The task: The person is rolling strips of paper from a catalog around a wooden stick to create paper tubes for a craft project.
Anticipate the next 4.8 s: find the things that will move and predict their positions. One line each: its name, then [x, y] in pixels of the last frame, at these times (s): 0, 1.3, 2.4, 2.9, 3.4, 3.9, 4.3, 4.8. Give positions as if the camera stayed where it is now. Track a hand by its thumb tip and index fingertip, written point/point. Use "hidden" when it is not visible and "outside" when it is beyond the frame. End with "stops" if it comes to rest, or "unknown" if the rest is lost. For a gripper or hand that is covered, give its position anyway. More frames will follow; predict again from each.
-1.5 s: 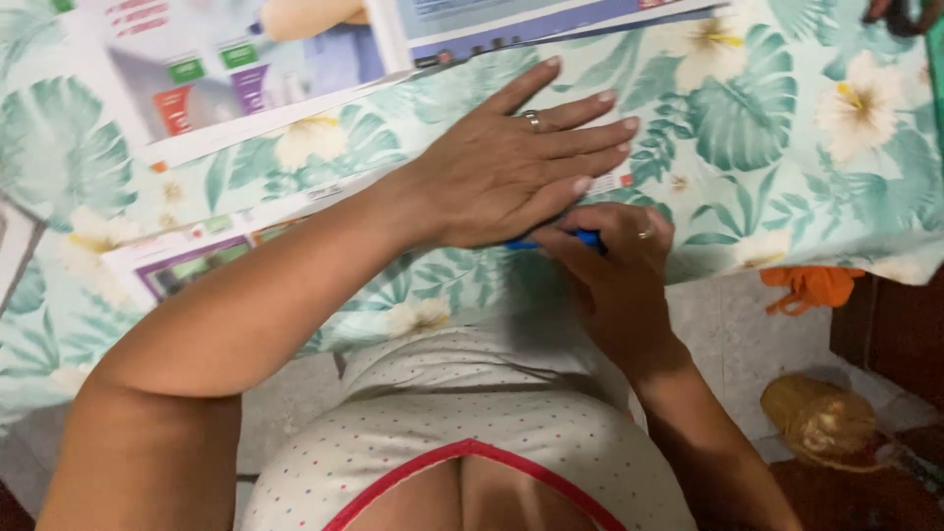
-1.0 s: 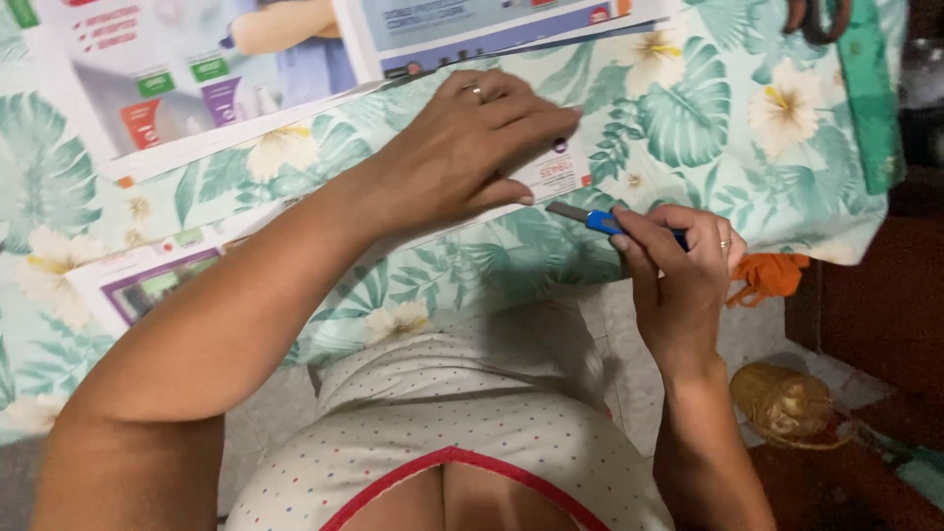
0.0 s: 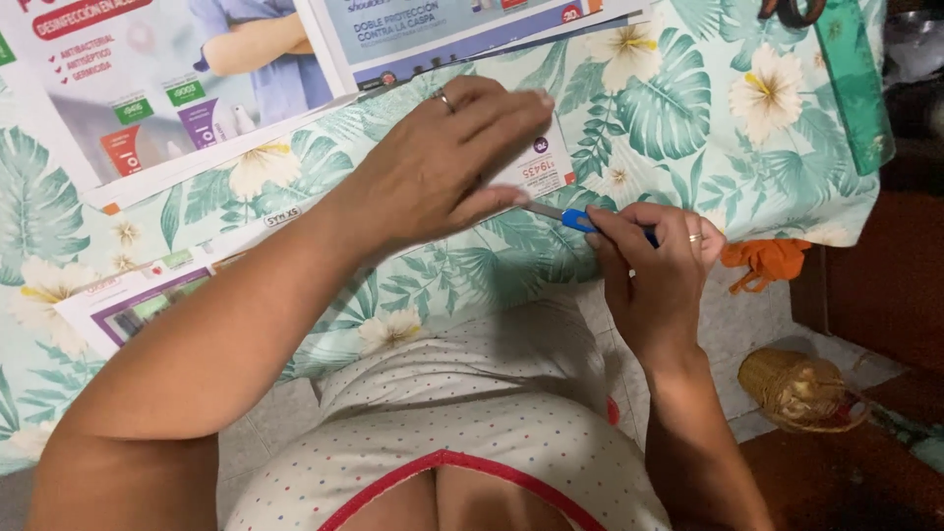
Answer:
blue utility knife: [602, 226] [639, 225] [530, 237] [543, 250] [534, 248] [538, 253] [535, 245] [526, 232]
white catalog paper strip: [322, 243] [333, 237] [306, 242] [320, 242] [317, 247] [323, 243] [321, 244] [296, 255]
left hand: [530, 205]/[545, 111] [548, 188]/[526, 110] [511, 134]/[505, 110] [506, 120]/[498, 112] [508, 122]/[503, 113] [503, 117]/[499, 111] [503, 117]/[498, 112] [490, 158]/[502, 145]
right hand: [598, 229]/[590, 211] [634, 229]/[635, 208] [525, 247]/[515, 222] [545, 259]/[535, 238] [535, 256]/[526, 237] [538, 261]/[528, 245] [534, 250]/[524, 235] [520, 235]/[509, 218]

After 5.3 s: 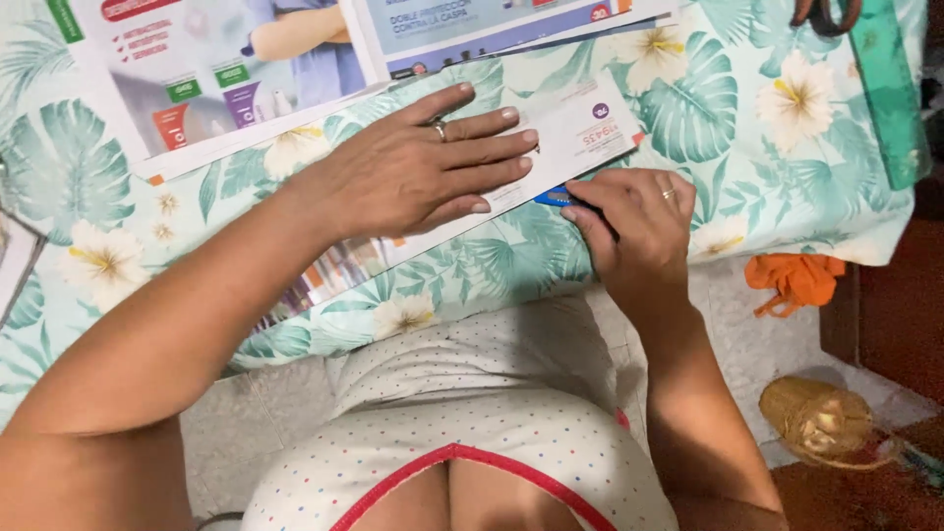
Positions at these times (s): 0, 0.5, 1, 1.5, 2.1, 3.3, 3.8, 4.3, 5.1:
blue utility knife: [578, 198] [592, 196] [682, 184] [715, 185] [699, 192] [737, 254] [660, 179] [583, 190] [573, 190]
white catalog paper strip: [431, 207] [458, 184] [463, 189] [452, 188] [452, 186] [478, 174] [474, 173] [467, 177] [444, 180]
left hand: [484, 210]/[532, 165] [494, 232]/[527, 173] [550, 209]/[514, 161] [557, 174]/[543, 103] [552, 156]/[530, 73] [523, 121]/[520, 124] [512, 136]/[516, 129] [534, 143]/[548, 115] [531, 156]/[538, 154]
right hand: [564, 202]/[569, 188] [592, 200]/[581, 186] [673, 191]/[679, 166] [707, 189]/[713, 168] [686, 200]/[695, 172] [719, 254]/[724, 230] [645, 185]/[651, 172] [575, 187]/[573, 179] [567, 191]/[558, 182]

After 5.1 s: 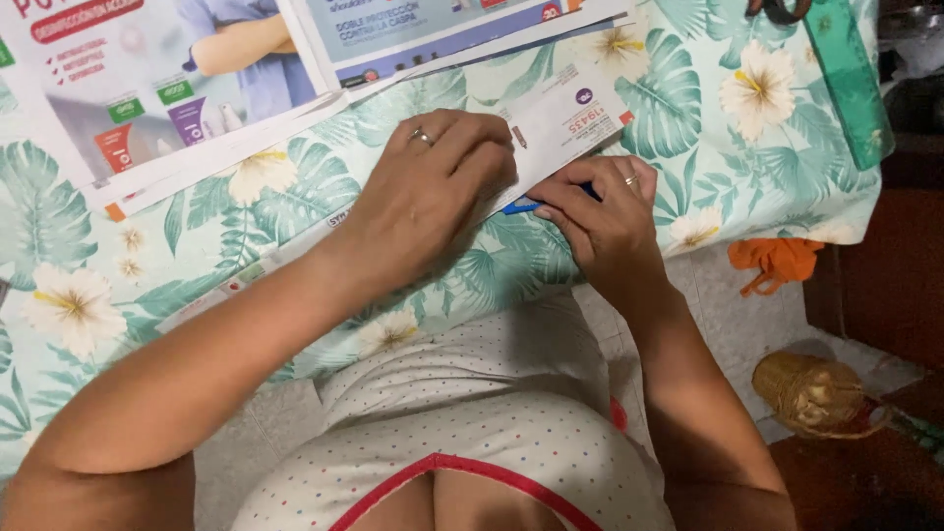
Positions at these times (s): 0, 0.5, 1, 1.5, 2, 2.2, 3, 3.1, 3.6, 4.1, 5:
blue utility knife: [546, 201] [551, 208] [503, 233] [509, 208] [509, 209] [496, 219] [416, 262] [415, 261] [424, 259] [384, 278] [351, 298]
white catalog paper strip: [413, 204] [404, 236] [396, 230] [414, 193] [399, 198] [401, 201] [401, 203] [399, 203] [362, 212] [348, 221] [345, 225]
left hand: [499, 173]/[505, 171] [441, 248]/[481, 182] [435, 239]/[477, 184] [467, 203]/[505, 155] [369, 250]/[411, 200] [365, 250]/[413, 202] [369, 247]/[415, 204] [370, 246]/[409, 204] [263, 308]/[304, 259] stops
right hand: [540, 202]/[530, 194] [546, 210]/[530, 197] [487, 240]/[472, 229] [477, 223]/[472, 214] [478, 220]/[467, 211] [457, 236]/[451, 223] [365, 287]/[357, 278] [363, 287]/[355, 278] [368, 285]/[356, 279] [323, 311]/[307, 303] [289, 331]/[271, 326]

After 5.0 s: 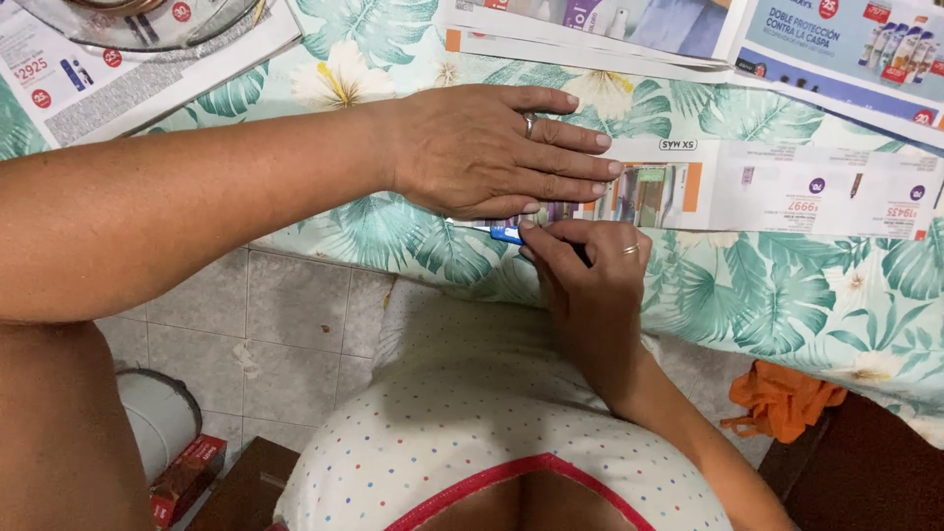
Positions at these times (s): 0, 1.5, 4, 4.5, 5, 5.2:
blue utility knife: [533, 239] outside stops
white catalog paper strip: [701, 186] [755, 197] [618, 243] [593, 226] [675, 231] [675, 231]
thin wooden stick: hidden hidden outside outside [778, 130] [871, 210]
left hand: [531, 210]/[603, 194] [543, 200]/[554, 180] [436, 154]/[410, 173] unknown
right hand: [532, 242]/[528, 228] [838, 225]/[883, 189] [805, 253]/[815, 247] [715, 275]/[796, 199] [931, 245]/outside [865, 263]/outside

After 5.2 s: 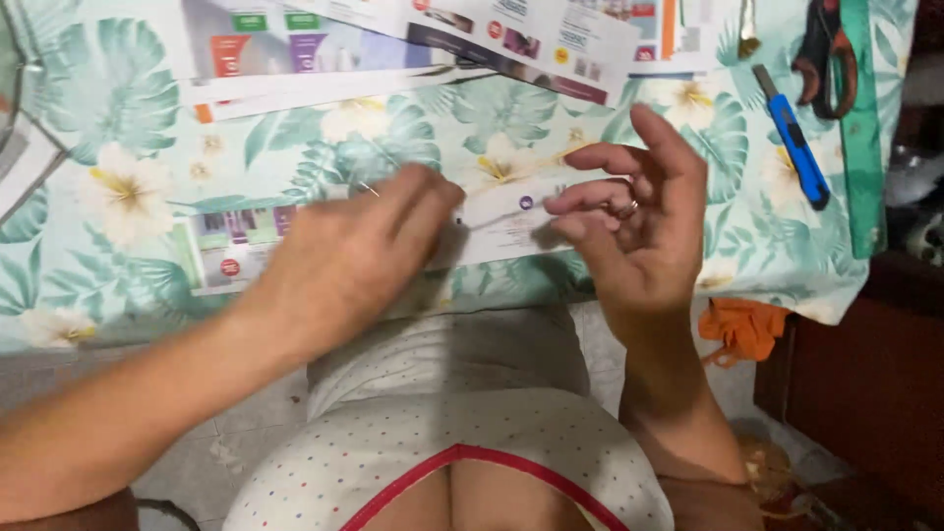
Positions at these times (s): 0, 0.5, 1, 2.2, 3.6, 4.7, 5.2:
white catalog paper strip: [406, 236] [416, 232] [407, 226] [354, 196] stops
thin wooden stick: [501, 180] [551, 211] [515, 243] [581, 222] [598, 211] [581, 213] [582, 221]
left hand: [442, 209]/[453, 196] [457, 270]/[456, 229] [375, 269]/[403, 236] [501, 271]/[515, 254] [512, 236]/[522, 211] [511, 243]/[530, 222] [518, 243]/[532, 236]
right hand: [572, 213]/[639, 117] [641, 222]/[638, 217] [558, 256]/[579, 204] [613, 220]/[602, 210] [563, 225]/[571, 218] [559, 215]/[569, 218] [549, 227]/[555, 227]

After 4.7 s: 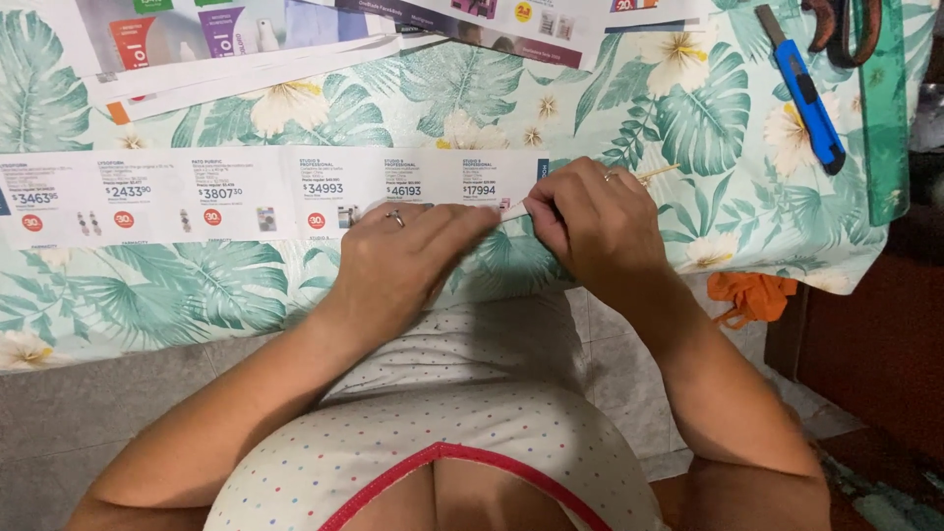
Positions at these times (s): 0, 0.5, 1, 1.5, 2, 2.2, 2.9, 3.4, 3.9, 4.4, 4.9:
white catalog paper strip: [277, 196] [279, 195] [276, 196] [279, 192] [280, 194] [281, 193] [280, 190] [283, 189] [279, 189] [274, 190] [258, 190]
left hand: [472, 235]/[492, 210] [478, 237]/[496, 226] [470, 227]/[480, 220] [483, 225]/[481, 223] [475, 227]/[485, 226] [474, 226]/[489, 224] [489, 216]/[484, 214] [479, 237]/[484, 228] [477, 233]/[485, 216] [460, 247]/[455, 201] [435, 256]/[391, 172]
right hand: [529, 198]/[541, 200] [516, 213]/[525, 211] [513, 209]/[521, 207] [549, 209]/[546, 192] [534, 202]/[549, 207] [535, 201]/[551, 194] [509, 204]/[526, 213] [504, 196]/[528, 204] [505, 191]/[515, 197] [475, 265]/[476, 208] [472, 241]/[466, 199]

